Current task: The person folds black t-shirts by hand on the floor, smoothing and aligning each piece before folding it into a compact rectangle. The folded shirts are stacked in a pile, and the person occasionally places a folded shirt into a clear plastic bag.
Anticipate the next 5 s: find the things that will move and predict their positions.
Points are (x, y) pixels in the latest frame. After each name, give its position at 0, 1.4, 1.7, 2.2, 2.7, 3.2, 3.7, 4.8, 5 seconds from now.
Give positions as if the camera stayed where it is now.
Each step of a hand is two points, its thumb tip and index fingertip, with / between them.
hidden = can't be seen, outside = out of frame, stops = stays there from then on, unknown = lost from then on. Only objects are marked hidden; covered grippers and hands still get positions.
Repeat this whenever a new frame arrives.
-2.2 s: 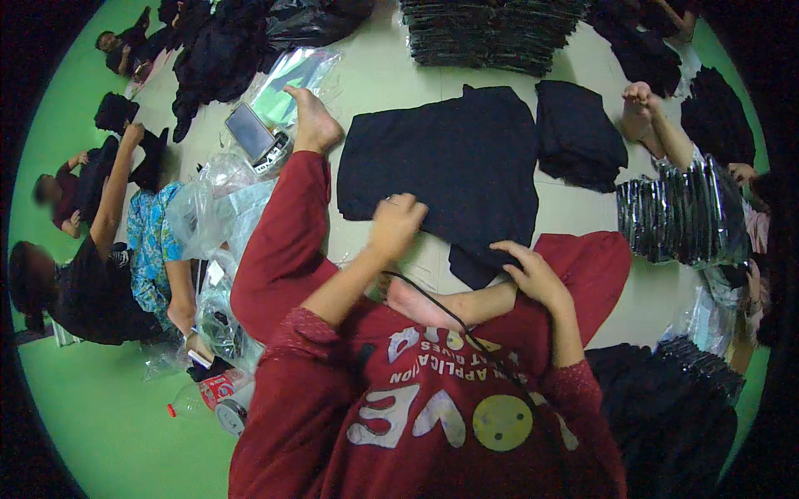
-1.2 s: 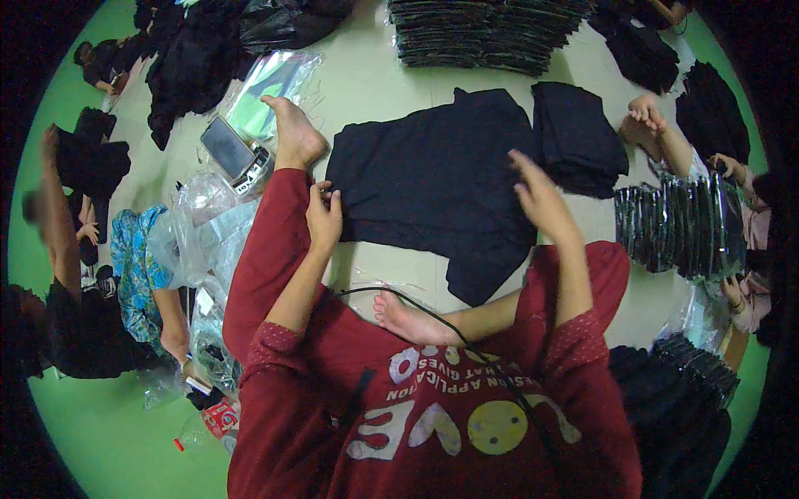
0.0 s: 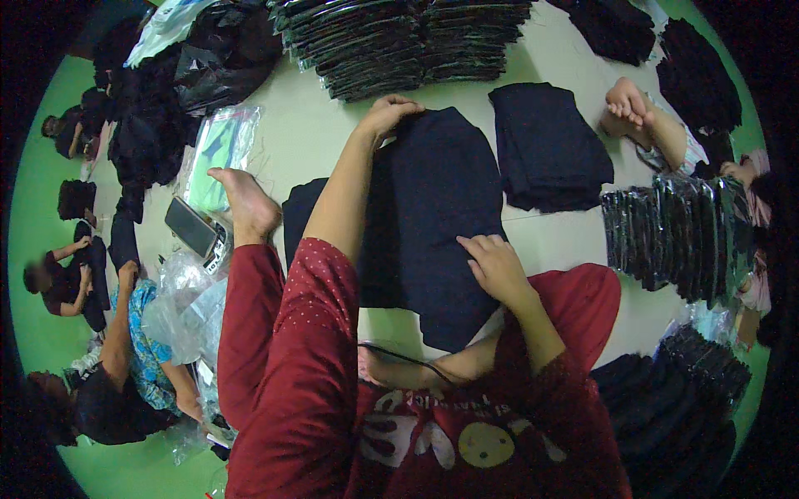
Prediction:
black t-shirt: (418, 206) (394, 225) (398, 232) (402, 234) (448, 222) (469, 208) (556, 105) (551, 139) (551, 139)
left hand: (419, 108)/(413, 107) (286, 216)/(290, 203) (304, 243)/(299, 230) (300, 232)/(289, 229) (419, 199)/(384, 184) (433, 196)/(412, 191) (586, 37)/(560, 9) (414, 221)/(424, 227) (437, 276)/(427, 257)
right hand: (473, 264)/(461, 238) (483, 193)/(461, 168) (496, 242)/(476, 217) (521, 249)/(510, 218) (542, 241)/(538, 209) (539, 240)/(541, 207) (554, 242)/(559, 212) (549, 238)/(549, 212) (553, 244)/(553, 212)

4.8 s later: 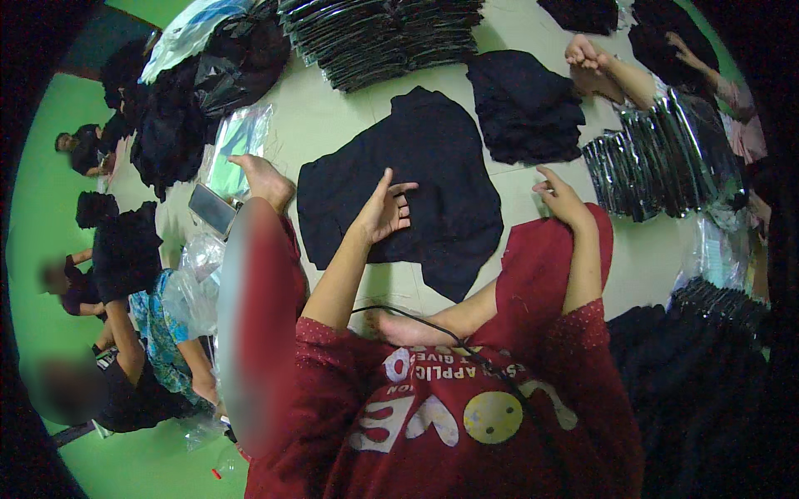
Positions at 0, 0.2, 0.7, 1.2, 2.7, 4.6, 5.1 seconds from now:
black t-shirt: (409, 187) (409, 187) (390, 190) (399, 192) (395, 182) (397, 189) (396, 200)
left hand: (410, 180)/(420, 188) (436, 230)/(426, 216) (454, 264)/(457, 252) (321, 243)/(319, 219) (312, 214)/(305, 206) (338, 168)/(346, 148) (300, 206)/(300, 196)
right hand: (538, 191)/(536, 168) (540, 191)/(536, 163) (460, 271)/(443, 242) (483, 274)/(461, 257) (458, 194)/(439, 167) (452, 161)/(429, 144) (476, 176)/(454, 158)

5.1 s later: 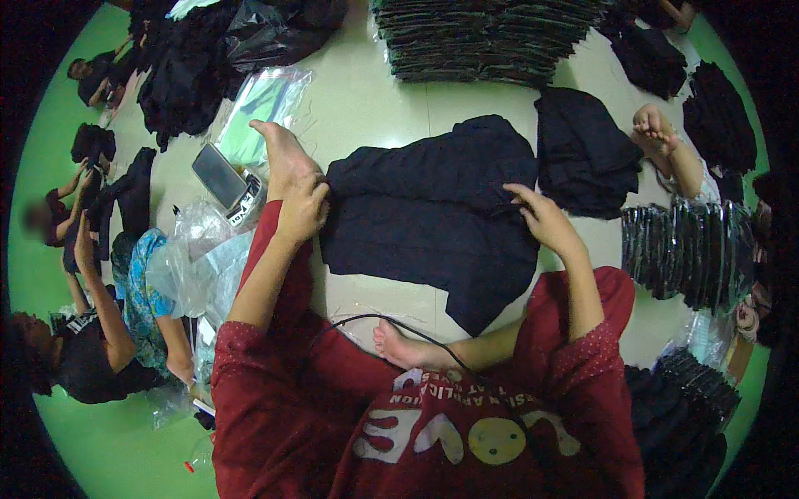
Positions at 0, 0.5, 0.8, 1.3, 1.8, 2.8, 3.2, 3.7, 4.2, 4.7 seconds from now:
black t-shirt: (431, 215) (432, 209) (443, 214) (481, 211) (506, 189) (590, 158) stops
black t-shirt: hidden hidden hidden hidden hidden (460, 202) (460, 202) (444, 215) (444, 209) (435, 218)
left hand: (323, 196)/(326, 185) (341, 188)/(332, 186) (347, 179)/(336, 171) (445, 177)/(415, 170) (523, 178)/(501, 158) (613, 199)/(618, 161) (537, 232)/(536, 221) (461, 316)/(468, 309) (466, 260)/(457, 250) (482, 309)/(487, 293)
right hand: (522, 213)/(506, 188) (540, 237)/(533, 207) (552, 240)/(549, 210) (555, 229)/(556, 205) (549, 221)/(552, 196) (541, 236)/(535, 226) (546, 227)/(546, 198) (543, 233)/(546, 208) (552, 243)/(551, 214) (484, 321)/(477, 283)

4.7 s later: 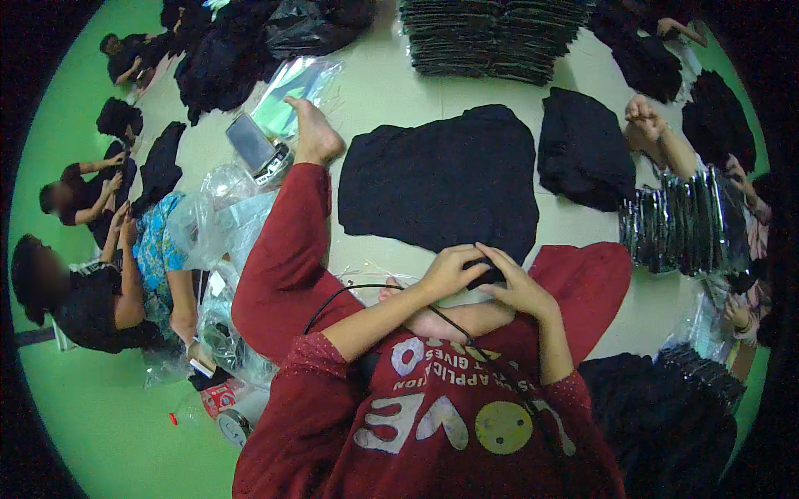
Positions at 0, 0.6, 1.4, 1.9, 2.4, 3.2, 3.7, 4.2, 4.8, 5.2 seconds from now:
black t-shirt: (443, 185) (440, 187) (439, 175) (446, 174) (451, 172) (462, 168) (451, 168) (439, 175) (435, 188) (438, 194)
left hand: (485, 273)/(489, 259) (347, 233)/(352, 225) (356, 197)/(344, 184) (389, 187)/(392, 168) (480, 174)/(472, 170) (484, 102)/(483, 84) (489, 209)/(502, 200) (391, 149)/(398, 140) (357, 186)/(354, 176) (354, 181)/(344, 175)
right hand: (486, 284)/(480, 245) (515, 288)/(496, 268) (529, 185)/(522, 154) (516, 220)/(507, 195) (517, 207)/(507, 182) (492, 227)/(485, 203) (525, 186)/(516, 160) (509, 175)/(493, 154) (517, 214)/(505, 192) (537, 219)/(530, 193)

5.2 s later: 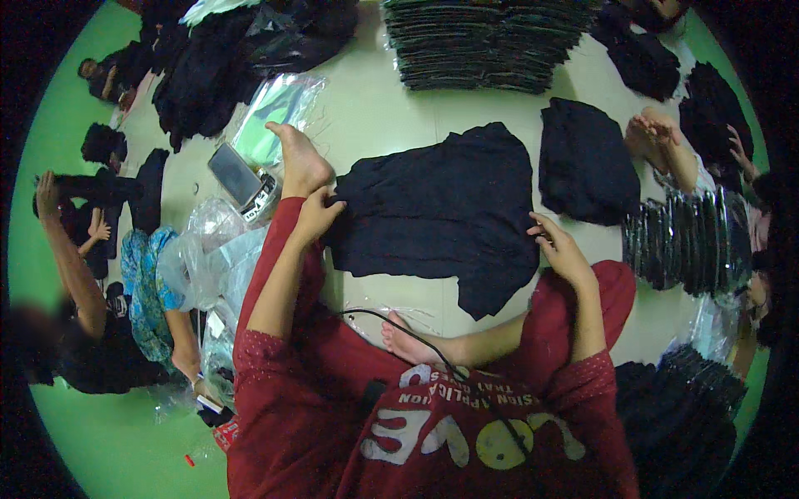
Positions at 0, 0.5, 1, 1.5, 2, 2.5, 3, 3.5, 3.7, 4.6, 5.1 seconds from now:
black t-shirt: (436, 218) (482, 210) (482, 217) (571, 118) (592, 155) stops
black t-shirt: hidden hidden hidden (507, 232) (507, 232) (464, 215) (457, 217) (441, 217) (437, 220) (436, 215) (444, 216)
left hand: (346, 208)/(335, 202) (459, 174)/(442, 167) (441, 200)/(417, 202) (664, 107)/(639, 86) (546, 162)/(542, 154) (467, 303)/(472, 296) (481, 304)/(487, 293) (494, 270)/(487, 267) (488, 283)/(484, 272) (434, 278)/(439, 264) (338, 268)/(344, 260)
right hand: (539, 241)/(531, 214) (552, 235)/(550, 208) (550, 235)/(549, 209) (533, 229)/(534, 205) (532, 227)/(535, 202) (537, 234)/(536, 209) (551, 245)/(551, 221) (491, 291)/(488, 256) (499, 295)/(490, 263) (519, 295)/(508, 275) (522, 286)/(510, 267)

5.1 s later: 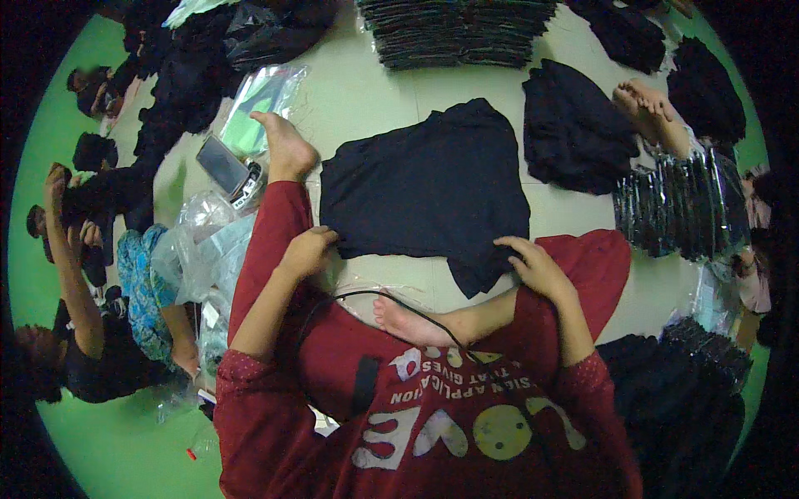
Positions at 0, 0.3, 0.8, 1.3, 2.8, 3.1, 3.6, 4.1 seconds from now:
black t-shirt: (428, 190) (426, 175) (423, 166) (438, 168) (421, 176) (418, 178) (419, 184) (421, 198)
left hand: (327, 250)/(333, 242) (324, 218)/(320, 209) (464, 197)/(474, 180) (431, 105)/(426, 112) (343, 159)/(345, 152) (334, 165)/(337, 156) (335, 188)/(333, 179) (340, 196)/(328, 192)
right hand: (513, 257)/(500, 239) (523, 166)/(510, 144) (503, 198)/(489, 178) (497, 207)/(485, 188) (498, 163)/(477, 147) (502, 157)/(483, 142) (508, 169)/(491, 151) (514, 219)/(503, 195)

